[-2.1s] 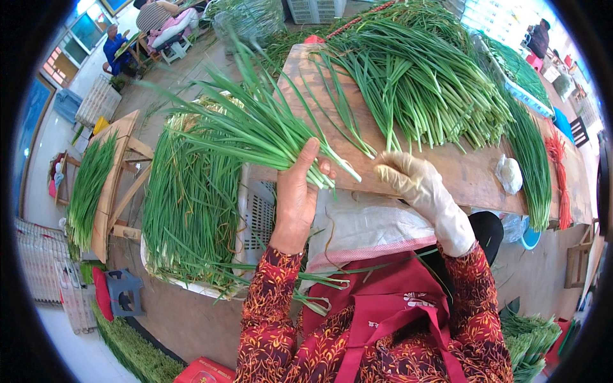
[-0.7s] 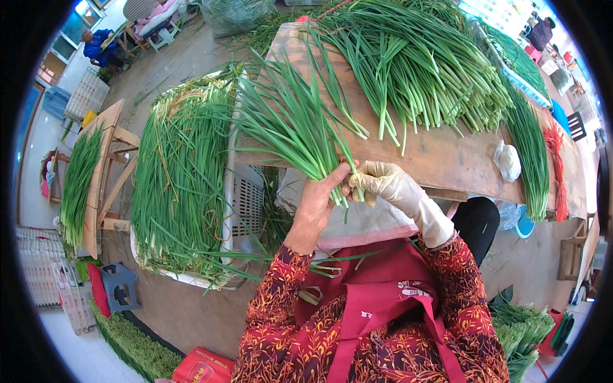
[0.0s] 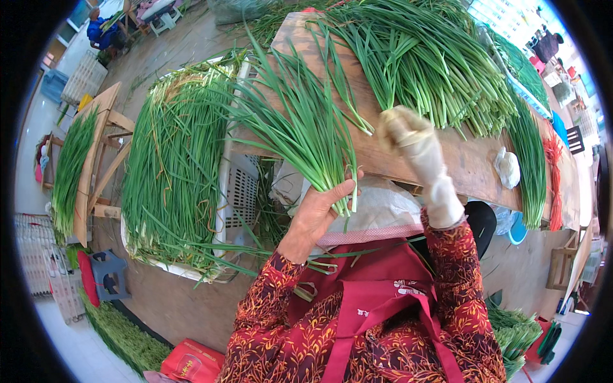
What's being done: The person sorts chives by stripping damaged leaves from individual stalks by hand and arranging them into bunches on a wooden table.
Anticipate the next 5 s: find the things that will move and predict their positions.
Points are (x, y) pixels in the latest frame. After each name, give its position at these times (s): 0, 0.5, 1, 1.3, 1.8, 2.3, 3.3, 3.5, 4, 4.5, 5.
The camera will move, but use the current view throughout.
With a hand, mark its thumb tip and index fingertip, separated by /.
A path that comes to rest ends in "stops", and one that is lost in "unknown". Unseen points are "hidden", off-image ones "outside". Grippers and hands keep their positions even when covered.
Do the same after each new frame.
thick bunch of green chives: (306, 139) (307, 142) (307, 146) (309, 149) (272, 131) (265, 129) (267, 123) (251, 117) (313, 109) (301, 115) (295, 119)
left hand: (353, 181)/(351, 166) (355, 190)/(353, 174) (357, 194)/(354, 177) (356, 201)/(354, 183) (322, 155)/(325, 141) (318, 145)/(320, 139) (305, 143)/(309, 142) (315, 130)/(316, 121) (362, 138)/(358, 134) (344, 142)/(347, 135) (339, 144)/(337, 133)
right hand: (389, 119)/(383, 133) (362, 174)/(364, 166) (367, 182)/(370, 174) (421, 131)/(413, 138) (396, 150)/(395, 140) (370, 127)/(377, 125) (373, 206)/(375, 195) (376, 138)/(390, 136) (371, 162)/(377, 155) (389, 136)/(397, 132) (377, 157)/(383, 152)

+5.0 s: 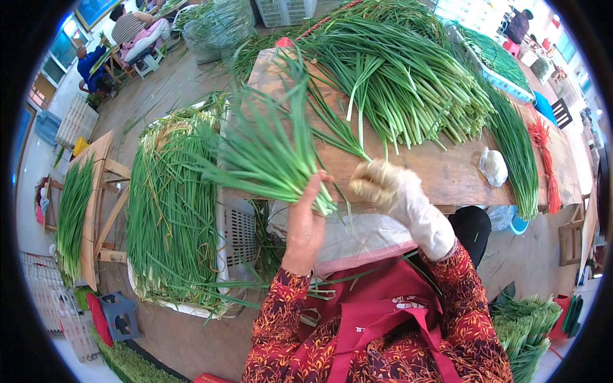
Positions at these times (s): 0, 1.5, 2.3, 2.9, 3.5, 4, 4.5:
thick bunch of green chives: (276, 161) (291, 164) (183, 157) (271, 145) (279, 147) (303, 157) (269, 169)
left hand: (320, 178)/(317, 168) (344, 189)/(337, 176) (221, 151)/(221, 134) (330, 163)/(329, 153) (332, 168)/(329, 159) (341, 183)/(347, 176) (322, 175)/(321, 165)
right hand: (358, 185)/(364, 179) (345, 174)/(347, 167) (349, 196)/(350, 184) (362, 137)/(370, 143) (357, 148)/(359, 155) (348, 204)/(355, 208) (390, 158)/(399, 158)

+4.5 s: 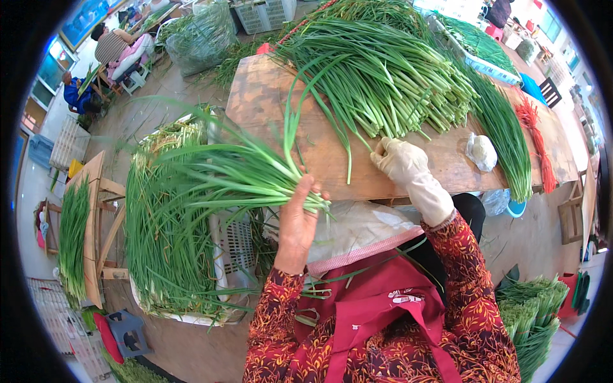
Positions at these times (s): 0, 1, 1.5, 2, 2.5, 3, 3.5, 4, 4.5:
thick bunch of green chives: (254, 177) (287, 181) (311, 177) (299, 174) (222, 146) (326, 183) (325, 183) (324, 192) (348, 228)
left hand: (305, 178)/(304, 168) (342, 198)/(342, 181) (369, 187)/(367, 171) (352, 179)/(355, 164) (257, 130)/(261, 116) (376, 222)/(380, 209) (397, 237)/(400, 224) (376, 241)/(389, 212) (343, 248)/(352, 188)
right hand: (374, 154)/(383, 154) (378, 195)/(372, 198) (435, 181)/(404, 176) (406, 229)/(409, 243) (368, 269)/(366, 247) (365, 231)/(379, 203) (369, 244)/(393, 207) (383, 249)/(396, 222) (397, 299)/(387, 275)

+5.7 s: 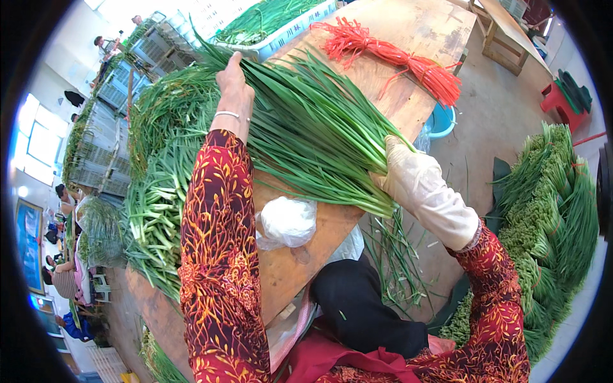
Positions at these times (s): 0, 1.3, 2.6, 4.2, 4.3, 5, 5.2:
left hand: (242, 47)/(237, 54) (369, 139)/(380, 125) (191, 326)/(176, 316) (214, 343)/(206, 327) (215, 343)/(206, 326) (229, 345)/(226, 328) (225, 347)/(229, 330)
right hand: (380, 174)/(396, 145) (425, 146)/(406, 128) (210, 271)/(206, 251) (221, 352)/(221, 337) (223, 352)/(222, 338) (225, 336)/(233, 327) (225, 338)/(231, 328)

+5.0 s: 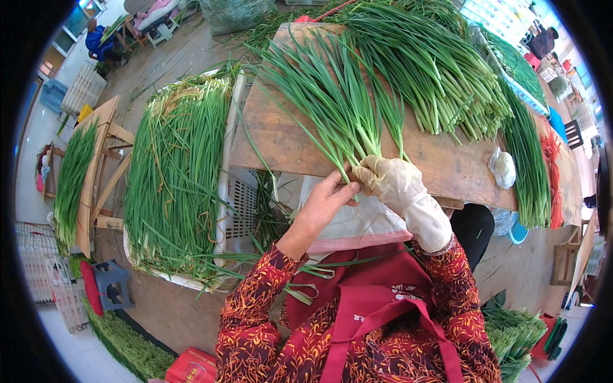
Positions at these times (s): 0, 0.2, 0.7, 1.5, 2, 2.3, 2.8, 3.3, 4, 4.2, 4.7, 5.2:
small bunch of green chives: (333, 115) (336, 113) (326, 121) (318, 133) (328, 103) (316, 98) (304, 111) (300, 139) (300, 147) (297, 149) (289, 153) (298, 146)
left hand: (354, 180)/(356, 164) (351, 177)/(358, 168) (341, 164)/(355, 160) (336, 180)/(344, 175) (327, 191)/(323, 172) (323, 192)/(315, 162) (334, 186)/(326, 159) (325, 170)/(333, 168) (317, 170)/(332, 170) (314, 176)/(328, 173) (311, 176)/(321, 171) (328, 170)/(330, 163)
right hand: (360, 168)/(366, 171) (362, 170)/(368, 170) (348, 186)/(356, 183) (358, 161)/(364, 153) (328, 158)/(335, 152) (310, 165)/(314, 157) (339, 191)/(333, 177) (432, 286)/(434, 279) (360, 177)/(361, 175) (384, 163)/(384, 166) (388, 148)/(384, 146) (363, 163)/(369, 148)

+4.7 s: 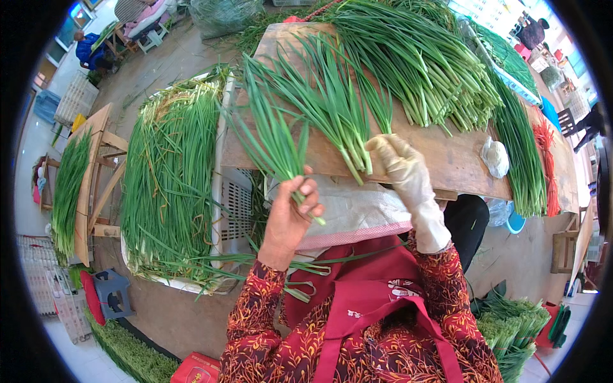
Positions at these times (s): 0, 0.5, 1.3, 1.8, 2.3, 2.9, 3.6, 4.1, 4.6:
small bunch of green chives: (278, 153) (287, 146) (284, 132) (305, 133) (303, 131) (292, 133) (299, 132) (150, 82) (297, 139)
left hand: (300, 175)/(310, 169) (317, 168)/(319, 161) (308, 156)/(312, 154) (343, 153)/(341, 151) (348, 163)/(339, 156) (326, 157)/(326, 149) (331, 164)/(335, 155) (201, 103)/(201, 99) (333, 169)/(332, 166)
right hand: (375, 143)/(372, 141) (352, 159)/(357, 145) (345, 160)/(358, 150) (354, 166)/(347, 167) (352, 140)/(355, 143) (402, 159)/(392, 154) (359, 141)/(356, 141) (296, 278)/(290, 270) (348, 167)/(362, 158)

